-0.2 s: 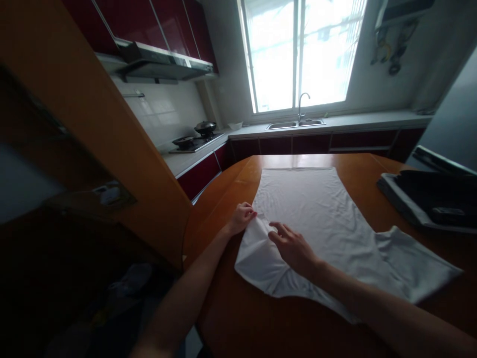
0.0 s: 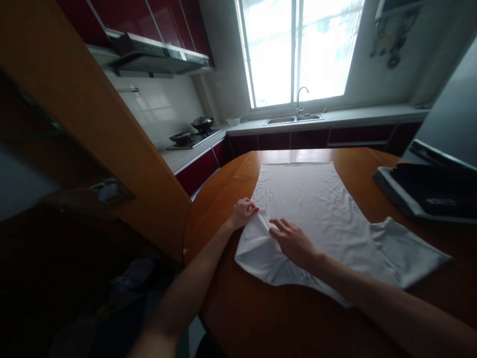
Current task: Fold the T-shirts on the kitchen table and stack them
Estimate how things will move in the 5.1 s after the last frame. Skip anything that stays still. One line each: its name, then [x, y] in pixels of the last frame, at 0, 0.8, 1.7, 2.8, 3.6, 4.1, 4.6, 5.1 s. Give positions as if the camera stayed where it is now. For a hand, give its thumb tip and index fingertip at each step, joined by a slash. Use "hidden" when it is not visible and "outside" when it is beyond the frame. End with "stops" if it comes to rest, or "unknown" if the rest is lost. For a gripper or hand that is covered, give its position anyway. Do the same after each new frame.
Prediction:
left hand: [257, 207]/[256, 210] [267, 221]/[268, 208] [242, 210]/[249, 211] [263, 209]/[262, 210] [269, 222]/[269, 209] [274, 226]/[275, 211] [272, 223]/[270, 210] [276, 228]/[273, 212]
right hand: [278, 237]/[269, 237] [270, 238]/[266, 233] [273, 235]/[273, 241] [276, 237]/[274, 238] [270, 244]/[272, 247] [274, 231]/[275, 237] [276, 227]/[279, 236] [294, 205]/[295, 217]

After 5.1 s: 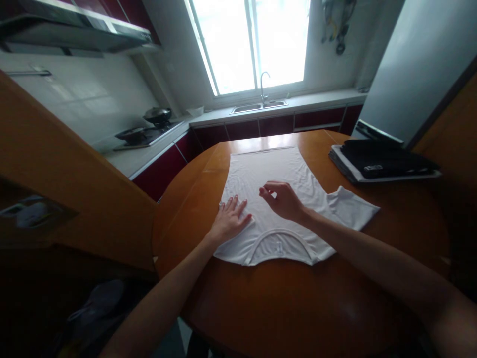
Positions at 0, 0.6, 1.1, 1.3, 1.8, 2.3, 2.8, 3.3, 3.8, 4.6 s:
left hand: [250, 215]/[246, 201] [244, 207]/[241, 194] [287, 196]/[286, 195] [310, 193]/[310, 199] [315, 196]/[316, 196] [314, 206]/[315, 206] [311, 205]/[315, 208] [309, 203]/[311, 207] [307, 206]/[300, 217] [307, 201]/[303, 212]
right hand: [260, 190]/[264, 201] [364, 194]/[369, 197] [361, 207]/[367, 202] [361, 208]/[366, 205] [339, 189]/[342, 188] [326, 180]/[322, 182] [312, 191]/[316, 191] [310, 183]/[308, 177] [317, 180]/[314, 181] [318, 186]/[317, 189]

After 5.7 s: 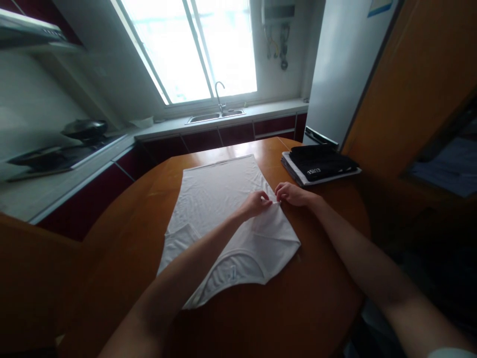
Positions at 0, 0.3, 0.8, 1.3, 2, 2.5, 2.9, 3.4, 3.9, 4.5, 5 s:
left hand: [271, 202]/[269, 202] [268, 202]/[266, 202] [288, 234]/[288, 229] [290, 244]/[289, 247] [254, 229]/[260, 233] [280, 218]/[282, 202] [272, 206]/[274, 192] [277, 216]/[277, 201] [261, 202]/[263, 200] [275, 220]/[277, 202] [226, 191]/[230, 180]
right hand: [282, 196]/[278, 203] [281, 197]/[277, 202] [275, 200]/[276, 201] [276, 199]/[276, 201] [276, 199]/[276, 201] [282, 185]/[275, 188] [277, 187]/[272, 187] [277, 188]/[273, 187] [273, 203]/[272, 189] [273, 198]/[272, 189] [278, 185]/[273, 180]

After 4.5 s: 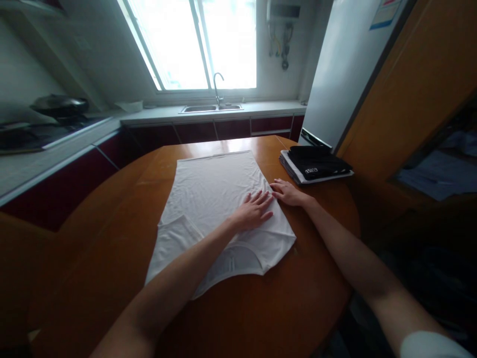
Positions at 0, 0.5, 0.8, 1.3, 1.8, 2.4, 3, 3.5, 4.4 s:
white T-shirt: [219, 204] [219, 204] [219, 204] [219, 204] [219, 204] [219, 204] [219, 204] [219, 204] [221, 217]
left hand: [273, 215]/[274, 198] [228, 183]/[231, 173] [194, 217]/[196, 205] [200, 224]/[197, 212] [235, 264]/[245, 239] [201, 231]/[201, 213] [189, 245]/[200, 227] [138, 308]/[168, 290] [144, 304]/[158, 301]
right hand: [271, 194]/[269, 185] [277, 182]/[272, 176] [258, 205]/[252, 194] [257, 203]/[260, 192] [249, 210]/[249, 198] [259, 198]/[259, 189] [277, 186]/[272, 183] [293, 261]/[284, 254] [296, 247]/[288, 251]

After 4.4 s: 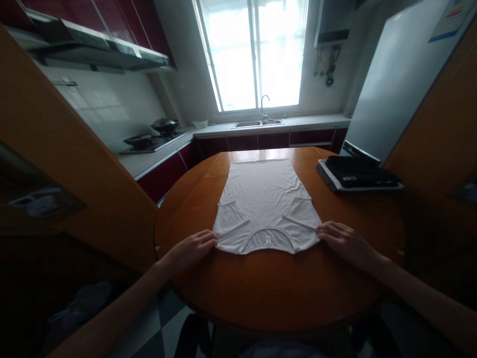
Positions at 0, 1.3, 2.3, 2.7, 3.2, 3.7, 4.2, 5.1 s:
white T-shirt: [263, 202] [263, 210] [261, 193] stops
left hand: [211, 246]/[218, 248] [213, 230]/[214, 228] [225, 196]/[224, 195] [225, 191]/[223, 191] [230, 192]/[231, 186] [242, 211]/[242, 201] [261, 209]/[262, 198] [216, 192]/[217, 194]
right hand: [326, 238]/[318, 240] [320, 220]/[322, 221] [299, 189]/[299, 190] [299, 186]/[300, 186] [299, 184]/[299, 183] [286, 203]/[289, 193] [271, 211]/[272, 197] [305, 188]/[304, 190]

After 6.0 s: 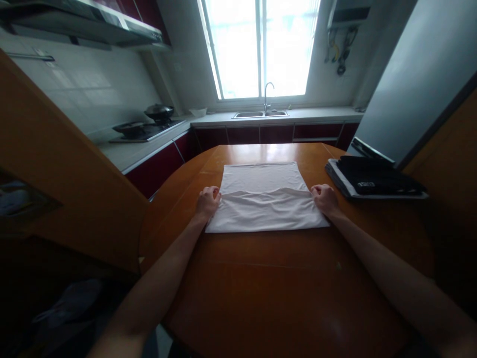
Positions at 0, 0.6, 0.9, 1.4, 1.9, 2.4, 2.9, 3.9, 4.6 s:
white T-shirt: [265, 196] [264, 196] [264, 196] [264, 196] [264, 196] [264, 196] [266, 241] [262, 213] [261, 208]
left hand: [220, 193]/[220, 191] [253, 208]/[251, 195] [257, 215]/[257, 200] [252, 211]/[252, 199] [213, 236]/[220, 222] [210, 227]/[217, 228] [184, 288]/[192, 290] [211, 195]/[211, 195] [216, 190]/[216, 191]
right hand: [313, 188]/[312, 190] [287, 201]/[288, 191] [285, 206]/[285, 195] [288, 206]/[285, 199] [311, 228]/[301, 217] [327, 222]/[313, 221] [364, 274]/[352, 275] [305, 186]/[303, 185] [301, 184]/[299, 183]

